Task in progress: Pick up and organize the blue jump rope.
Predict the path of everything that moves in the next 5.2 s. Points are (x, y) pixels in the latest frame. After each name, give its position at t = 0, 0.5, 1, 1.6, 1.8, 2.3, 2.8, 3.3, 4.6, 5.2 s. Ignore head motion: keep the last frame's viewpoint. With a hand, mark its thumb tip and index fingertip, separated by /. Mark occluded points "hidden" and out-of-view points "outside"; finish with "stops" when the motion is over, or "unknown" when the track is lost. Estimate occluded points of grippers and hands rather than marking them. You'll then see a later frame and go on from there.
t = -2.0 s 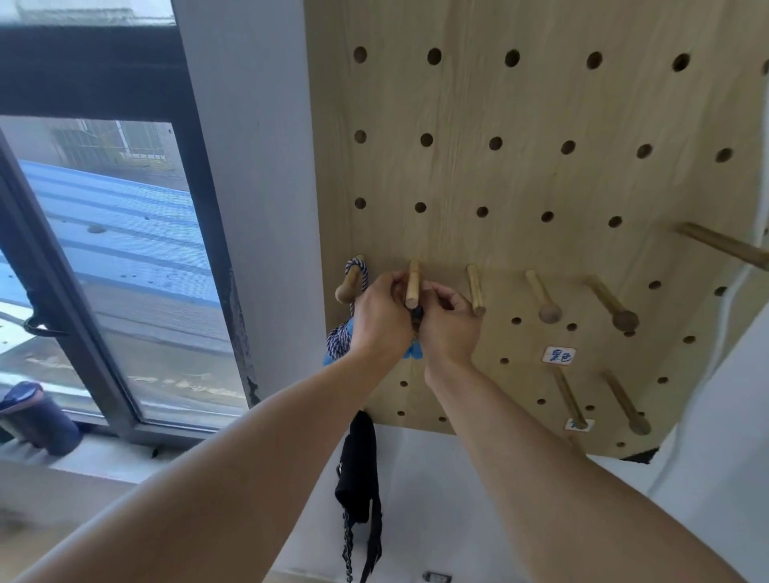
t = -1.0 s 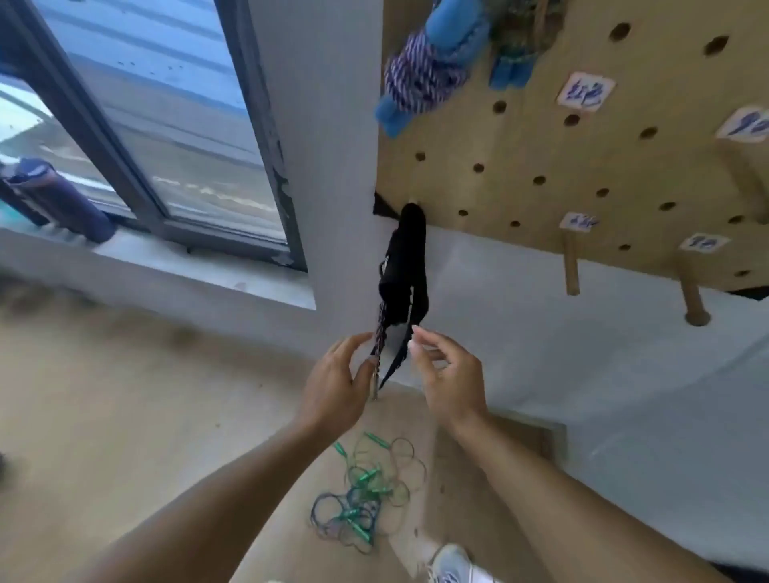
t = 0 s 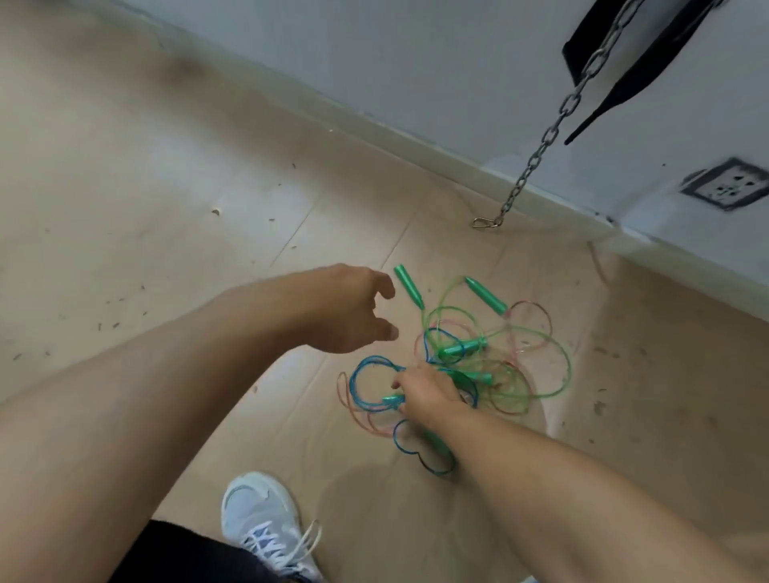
blue jump rope with green handles: (394, 399) (429, 452) outside (546, 446) (473, 459) (435, 450) (750, 574) (599, 292) (760, 343) (513, 517)
orange jump rope with green handles: (481, 367) (479, 385) (518, 388) (476, 360) (470, 345) (583, 318) (507, 427) stops
left hand: (407, 326)/(399, 290) (408, 377)/(399, 328) (519, 394)/(518, 277) (457, 333)/(449, 332) (419, 358)/(412, 362) (408, 359)/(379, 374) (556, 316)/(535, 344) (462, 274)/(427, 296) (494, 302)/(472, 343) (499, 288)/(505, 331)
right hand: (412, 400)/(399, 384) (426, 374)/(427, 362) (561, 428)/(583, 365) (504, 342)/(506, 330) (536, 255)/(528, 283) outside/(759, 60) (517, 396)/(486, 326) (605, 245)/(592, 261) unknown

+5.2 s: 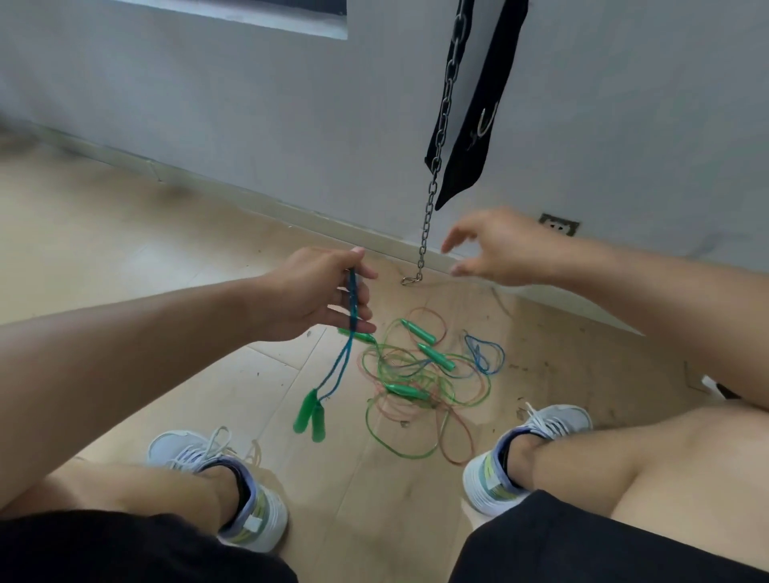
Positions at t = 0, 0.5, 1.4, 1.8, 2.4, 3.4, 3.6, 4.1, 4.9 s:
blue jump rope with green handles: (351, 319) (370, 272) (350, 279) (355, 287) (390, 305) (378, 278) (369, 259) (351, 209) (360, 271)
left hand: (363, 252)/(374, 279) (346, 218)/(354, 227) (273, 209)/(273, 219) (273, 213)/(280, 240) (414, 299)/(420, 300) (388, 331)/(377, 311) (380, 294)/(357, 277) (367, 219)/(326, 199) (361, 282)/(338, 267)
right hand: (447, 274)/(441, 251) (372, 304)/(387, 328) (397, 337)/(414, 342) (387, 315)/(400, 341) (385, 246)/(362, 268) (401, 272)/(383, 251) (401, 260)/(381, 244) (370, 200)/(354, 181) (380, 261)/(367, 252)

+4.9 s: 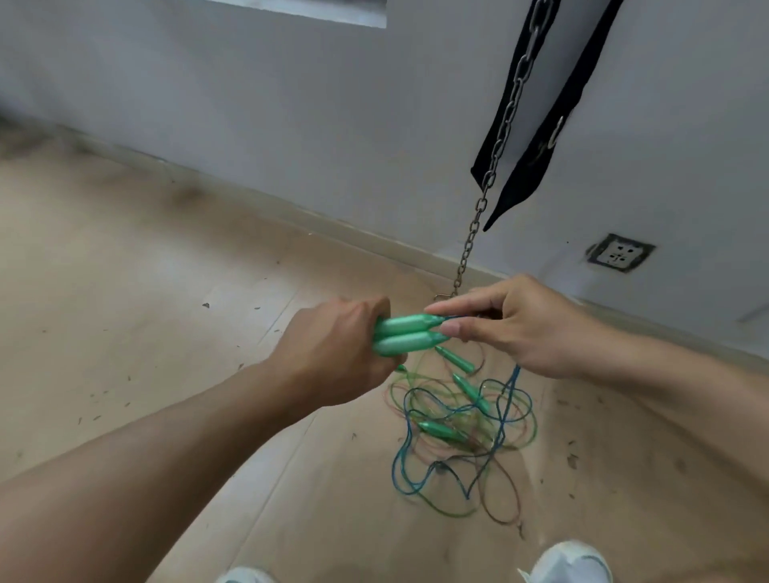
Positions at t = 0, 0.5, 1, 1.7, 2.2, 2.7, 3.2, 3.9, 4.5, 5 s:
blue jump rope with green handles: (408, 334) (403, 319) (409, 353) (430, 397) (446, 404) (428, 312) (421, 351) (422, 371) (437, 393) (410, 312)
left hand: (408, 343)/(380, 325) (397, 330)/(372, 344) (381, 363)/(378, 367) (457, 458)/(413, 401) (479, 431)/(421, 417) (420, 283)/(399, 328) (434, 299)/(387, 353) (411, 316)/(397, 366) (405, 340)/(396, 378) (363, 276)/(371, 326)
right hand: (437, 325)/(420, 314) (470, 310)/(452, 296) (405, 390)/(432, 401) (433, 423)/(441, 391) (463, 399)/(450, 378) (438, 331)/(422, 338) (428, 345)/(452, 349) (413, 343)/(446, 348) (440, 378)/(456, 375) (406, 355)/(385, 361)

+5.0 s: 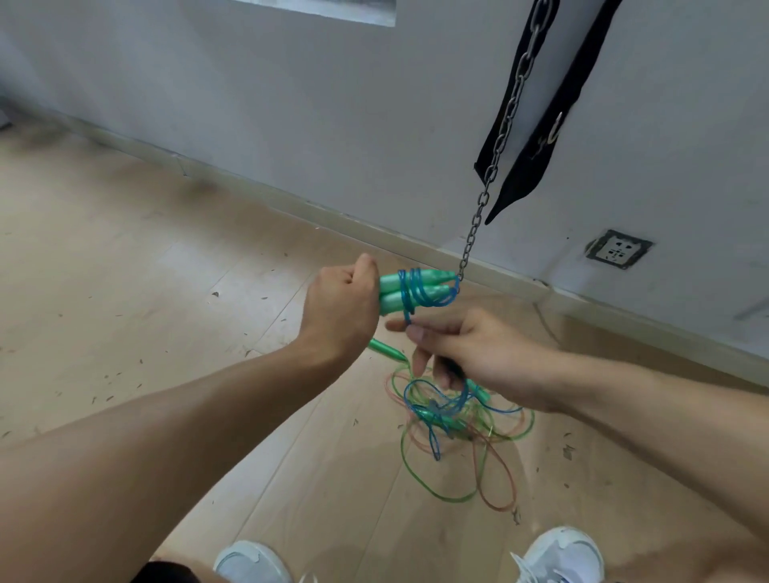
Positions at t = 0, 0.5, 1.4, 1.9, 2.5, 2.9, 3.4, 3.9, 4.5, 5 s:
blue jump rope with green handles: (411, 291) (427, 318) (434, 315) (387, 292) (427, 326) (405, 292) (418, 337) (442, 333) (429, 316) (390, 299)
left hand: (368, 256)/(374, 302) (393, 255)/(374, 316) (398, 275)/(406, 304) (340, 255)/(347, 296) (393, 276)/(388, 317) (353, 271)/(367, 297) (389, 283)/(383, 324) (407, 284)/(394, 325) (386, 279)/(390, 314) (350, 265)/(354, 300)
right hand: (406, 331)/(387, 336) (433, 278)/(446, 300) (434, 291)/(431, 300) (407, 324)/(417, 346) (435, 293)/(444, 299) (392, 333)/(374, 333) (431, 333)/(444, 347) (432, 283)/(439, 303) (425, 289)/(419, 311) (386, 353)/(380, 379)

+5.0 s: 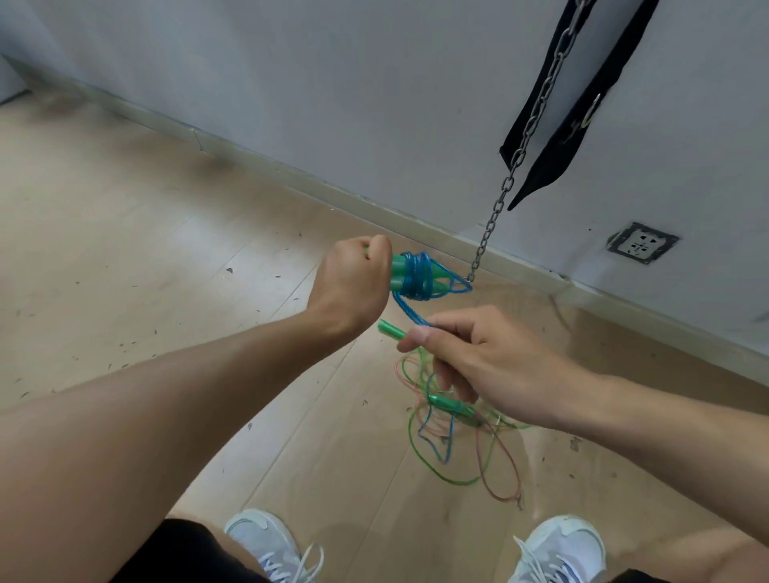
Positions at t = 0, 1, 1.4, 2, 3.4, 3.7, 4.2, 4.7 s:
blue jump rope with green handles: (417, 275) (433, 262) (416, 295) (447, 282) (417, 266) (405, 272) (434, 271) (432, 275)
left hand: (377, 240)/(379, 275) (391, 239)/(402, 268) (393, 248)/(389, 286) (404, 244)/(405, 282) (376, 246)/(387, 266) (363, 239)/(368, 273) (392, 236)/(390, 270) (404, 223)/(401, 273)
right hand: (412, 328)/(404, 354) (426, 301)/(406, 322) (425, 287)/(437, 326) (443, 293)/(440, 300) (418, 320)/(397, 318) (421, 335)/(422, 359) (483, 254)/(477, 258) (474, 258)/(480, 258)

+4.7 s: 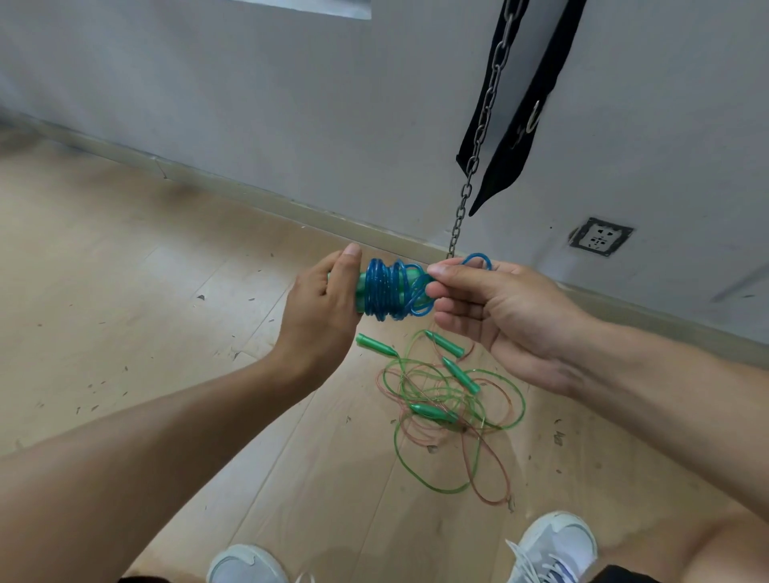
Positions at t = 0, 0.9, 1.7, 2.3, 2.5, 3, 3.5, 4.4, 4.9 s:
blue jump rope with green handles: (387, 290) (399, 309) (375, 297) (386, 306) (384, 305) (381, 298) (395, 316) (400, 305) (385, 301)
left hand: (354, 241)/(355, 291) (379, 272)/(395, 304) (392, 296)/(386, 281) (399, 307)/(398, 294) (396, 307)/(398, 296) (388, 300)/(395, 292) (401, 316)/(416, 314) (410, 303)/(410, 301) (398, 294)/(406, 300)
right hand: (426, 270)/(432, 269) (417, 283)/(434, 277) (419, 286)/(411, 284) (408, 297)/(405, 288) (418, 290)/(412, 274) (431, 285)/(417, 276) (442, 304)/(436, 283) (434, 286)/(428, 270) (422, 285)/(412, 281)

